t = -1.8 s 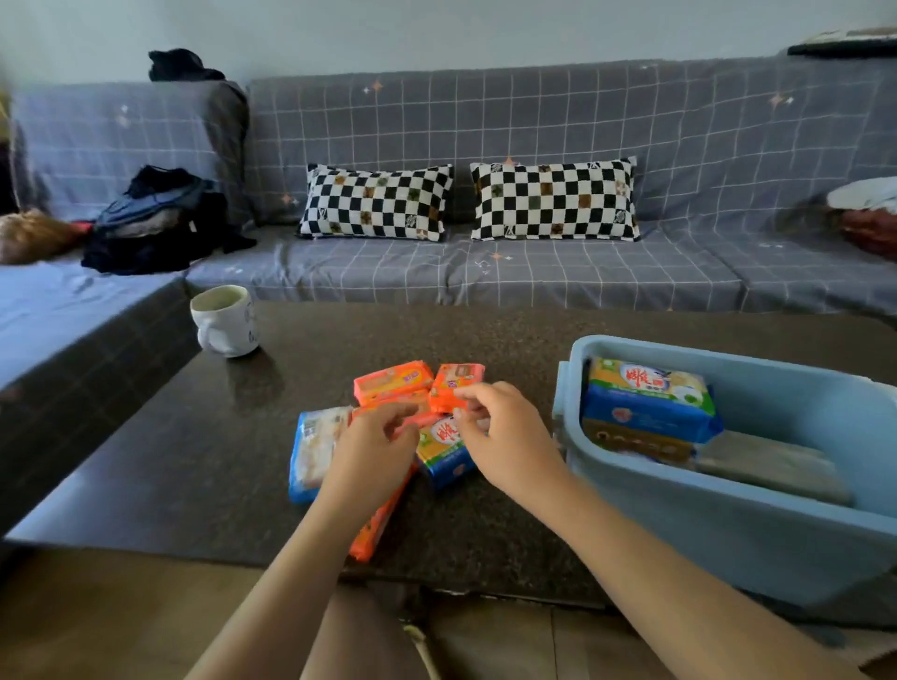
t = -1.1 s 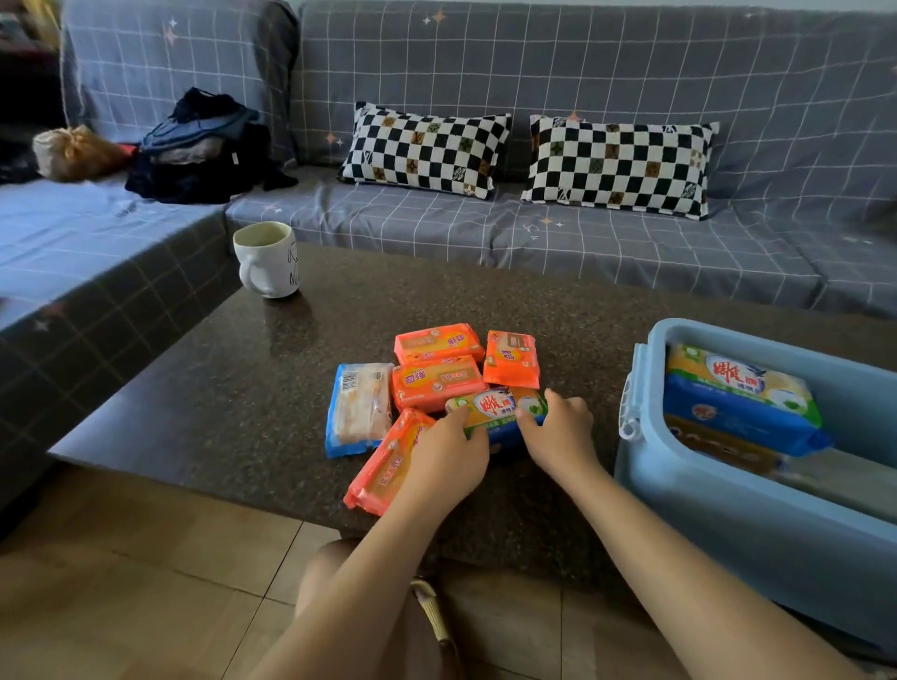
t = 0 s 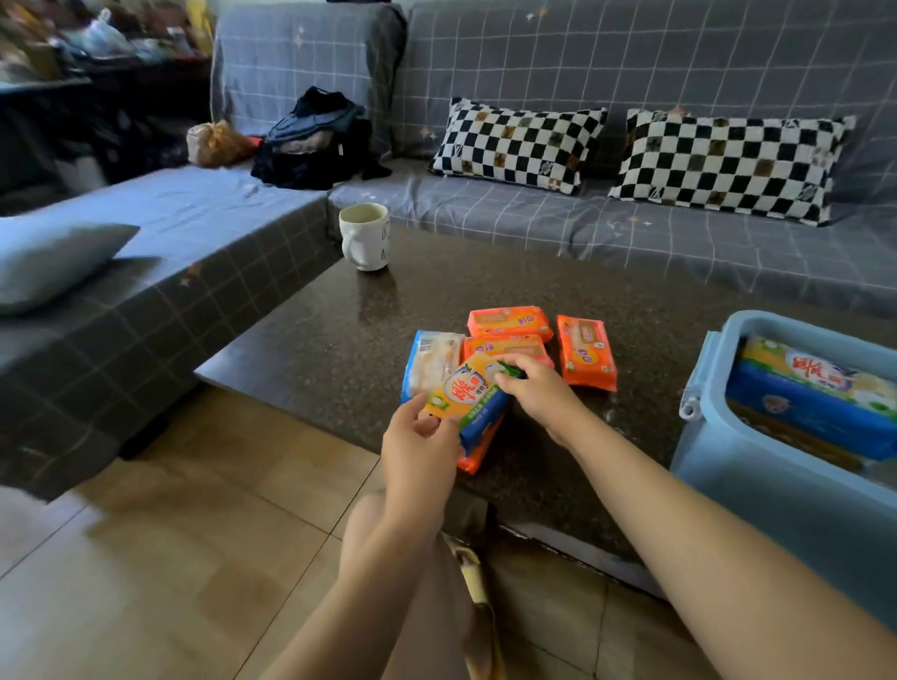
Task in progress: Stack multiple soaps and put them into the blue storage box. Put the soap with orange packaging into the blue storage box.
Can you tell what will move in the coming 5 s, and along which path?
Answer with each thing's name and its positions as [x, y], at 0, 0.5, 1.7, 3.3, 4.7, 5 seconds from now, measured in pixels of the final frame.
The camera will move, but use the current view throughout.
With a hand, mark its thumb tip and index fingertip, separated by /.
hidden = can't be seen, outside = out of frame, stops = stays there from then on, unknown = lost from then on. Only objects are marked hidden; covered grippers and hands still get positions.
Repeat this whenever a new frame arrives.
blue and yellow wrapped soap: [468, 397] [480, 400] outside outside outside hidden
orange wrapped soap: [476, 449] [502, 435] outside outside hidden hidden
left hand: [451, 413]/[427, 394] [455, 415]/[450, 408] outside outside [498, 336]/[493, 323] [487, 343]/[484, 343]
right hand: [493, 370]/[492, 356] [506, 372]/[510, 359] outside outside [552, 352]/[550, 338] [528, 348]/[542, 342]

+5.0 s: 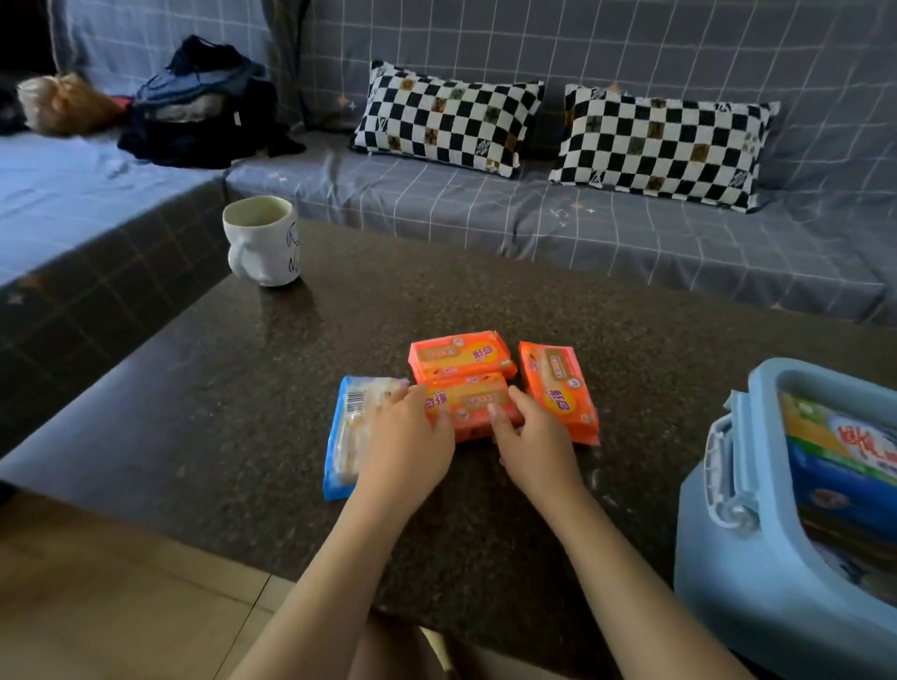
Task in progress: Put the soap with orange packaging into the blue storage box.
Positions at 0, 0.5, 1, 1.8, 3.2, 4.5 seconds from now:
orange wrapped soap: [467, 404] [478, 415] [369, 414] [376, 434] outside outside
pale soap in clear and blue wrapper: [353, 433] [353, 433] [353, 433] [410, 479] outside hidden
left hand: [438, 400]/[432, 394] [458, 415]/[468, 380] [347, 446]/[295, 431] [345, 458]/[339, 444] outside outside
right hand: [491, 400]/[505, 384] [508, 413]/[503, 406] [393, 383]/[395, 365] [400, 391]/[407, 399] outside outside

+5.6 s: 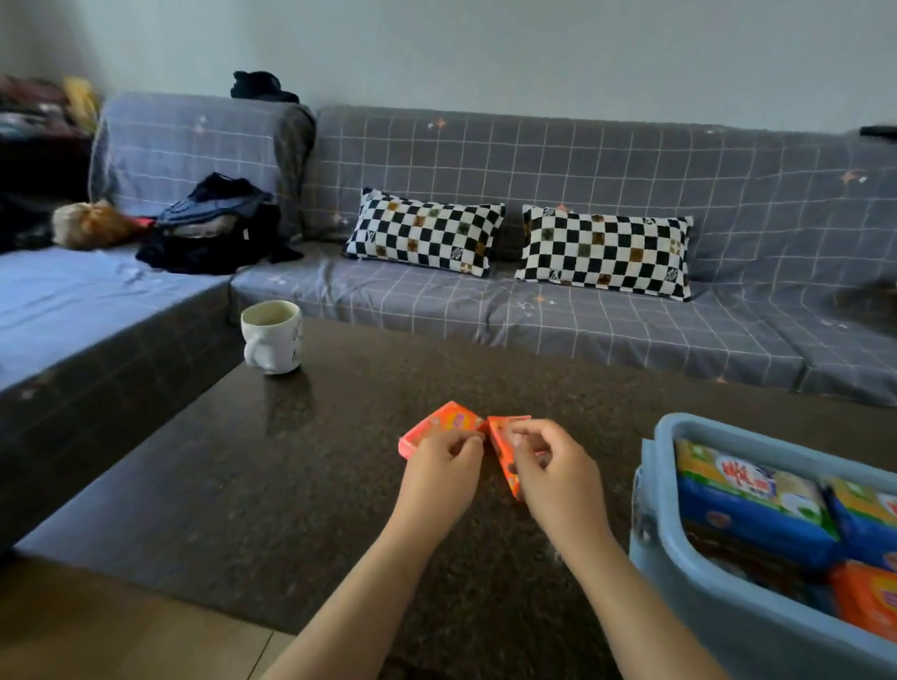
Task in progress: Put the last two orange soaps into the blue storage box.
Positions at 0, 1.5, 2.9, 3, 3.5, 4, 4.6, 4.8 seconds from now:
orange wrapped soap: [439, 426] [438, 464] [582, 506] [648, 512] [788, 584] hidden hidden hidden
orange wrapped soap: [509, 449] [452, 424] [585, 443] [652, 447] [802, 525] [790, 560] [764, 554] [767, 557]
left hand: [476, 437]/[492, 458] [420, 412]/[413, 397] [530, 404]/[558, 423] [597, 406]/[622, 427] [774, 471]/[717, 512] [746, 507]/[727, 535] [732, 513]/[706, 515] [728, 508]/[703, 512]
right hand: [515, 432]/[508, 422] [469, 413]/[492, 406] [641, 448]/[631, 444] [711, 451]/[693, 450] [856, 528]/[852, 536] [842, 542]/[849, 592] [809, 545]/[834, 555] [816, 543]/[844, 555]

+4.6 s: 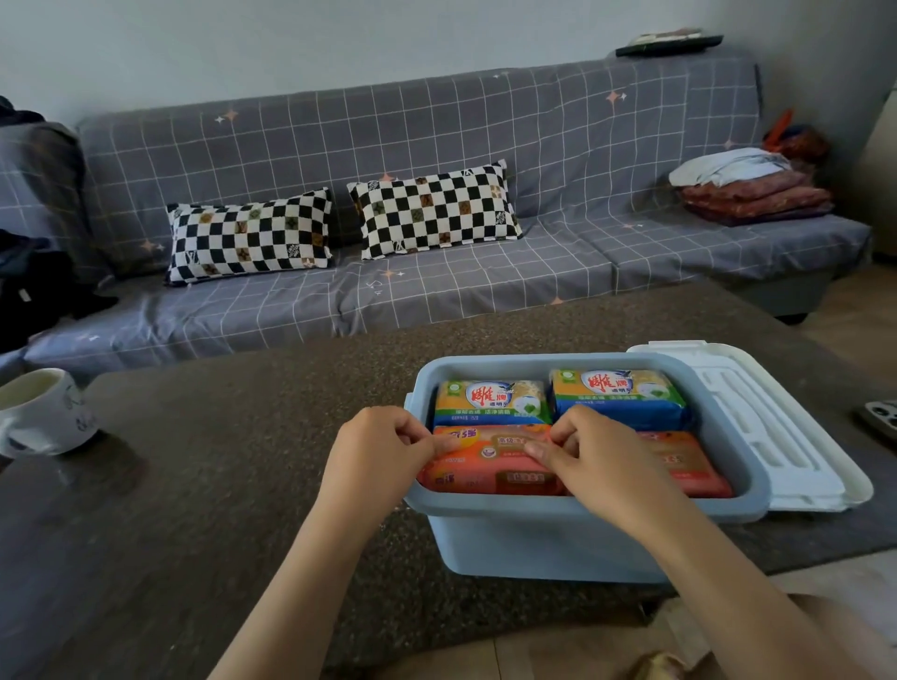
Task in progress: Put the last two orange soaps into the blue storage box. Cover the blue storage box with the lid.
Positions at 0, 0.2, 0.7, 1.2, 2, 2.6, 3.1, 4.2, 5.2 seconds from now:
orange wrapped soap: [491, 458] [492, 460] [489, 464] [489, 454] [489, 466] [492, 471] [520, 474] stops
white box lid with handle: [764, 423] [764, 423] [764, 423] [764, 423] [764, 423] [764, 423] [764, 423] [738, 418] outside
left hand: [458, 435]/[439, 445] [454, 432]/[439, 443] [451, 438]/[445, 432] [446, 441]/[434, 418] [454, 428]/[457, 433] [479, 440]/[470, 445] [536, 413]/[531, 391] [798, 483]/[790, 477] outside
right hand: [518, 438]/[541, 437] [522, 434]/[548, 434] [520, 443]/[524, 433] [524, 451]/[528, 433] [517, 444]/[528, 450] [511, 451]/[528, 455] [592, 418]/[588, 398] [841, 481]/[857, 465] outside

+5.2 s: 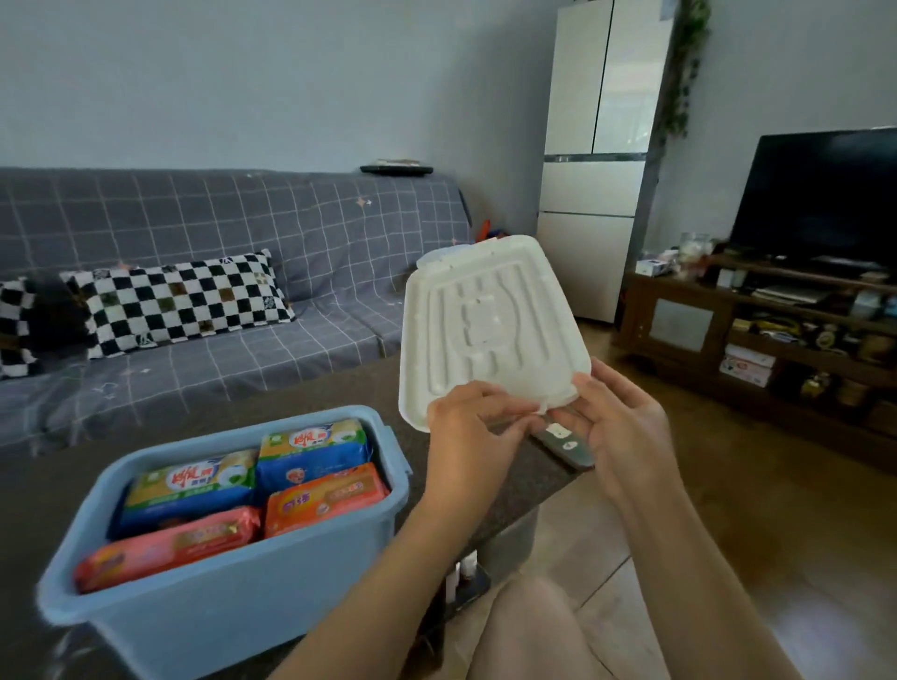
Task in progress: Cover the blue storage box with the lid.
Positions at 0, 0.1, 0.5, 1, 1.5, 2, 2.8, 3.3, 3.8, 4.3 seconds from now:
blue storage box: [231, 554] [231, 554] [231, 554] [231, 554] [231, 554] [231, 554] [255, 585] [235, 572] [116, 571] [117, 569]
white box lid with handle: [488, 331] [456, 305] [295, 347] [236, 360] [260, 451] [264, 487] [266, 487] [247, 483] [125, 488] [126, 481]
left hand: [540, 418]/[534, 401] [512, 400]/[506, 382] [283, 326]/[276, 318] [4, 335]/[33, 353] [96, 444]/[100, 448] [112, 490]/[92, 521] [115, 492]/[90, 543] [74, 499]/[66, 535] outside outside
right hand: [575, 375]/[579, 357] [551, 355]/[552, 334] [340, 306]/[364, 258] [314, 340]/[370, 263] [334, 412]/[379, 389] [372, 430]/[386, 408] [370, 432]/[405, 430] [351, 422]/[372, 423] [250, 415]/[263, 422] [245, 410]/[252, 428]

